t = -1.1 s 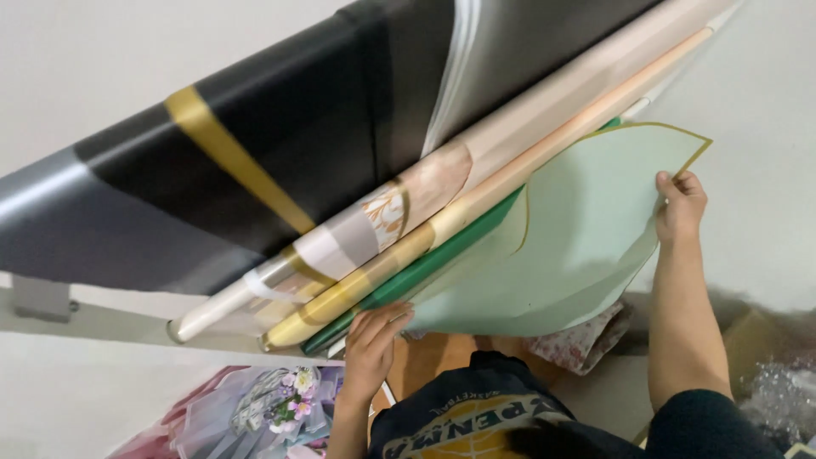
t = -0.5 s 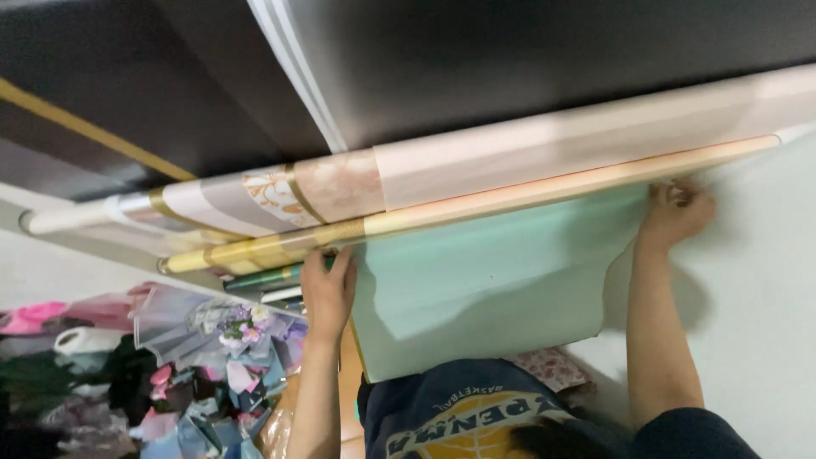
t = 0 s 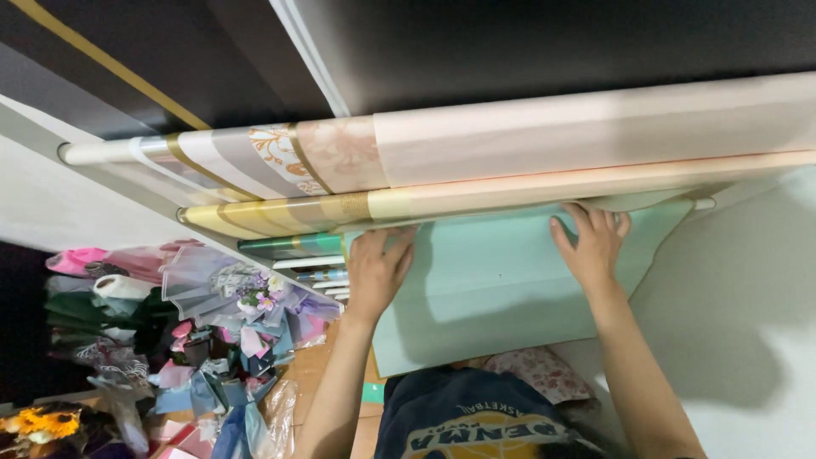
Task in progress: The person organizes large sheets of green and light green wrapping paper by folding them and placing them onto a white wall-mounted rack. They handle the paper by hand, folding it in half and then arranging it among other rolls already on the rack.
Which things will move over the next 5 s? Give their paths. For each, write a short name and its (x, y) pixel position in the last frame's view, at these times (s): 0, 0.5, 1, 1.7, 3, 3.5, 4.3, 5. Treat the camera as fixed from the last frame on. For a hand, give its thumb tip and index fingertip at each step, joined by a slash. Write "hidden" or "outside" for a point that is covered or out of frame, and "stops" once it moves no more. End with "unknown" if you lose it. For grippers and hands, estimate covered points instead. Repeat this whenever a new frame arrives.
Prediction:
light green wrapping paper sheet: (500, 283) (512, 284) (510, 289) (516, 293) (502, 287) (496, 273) (496, 230) (504, 231)
left hand: (410, 245)/(409, 232) (479, 232)/(486, 205) (492, 213)/(477, 219) (460, 224)/(446, 202) (436, 239)/(433, 229) (426, 238)/(420, 231) (433, 248)/(404, 240) (407, 253)/(404, 252)
right hand: (554, 220)/(563, 203) (543, 222)/(555, 212) (529, 210)/(553, 213) (534, 206)/(555, 206) (513, 239)/(520, 221) (514, 235)/(523, 224) (506, 235)/(524, 235) (493, 241)/(515, 230)

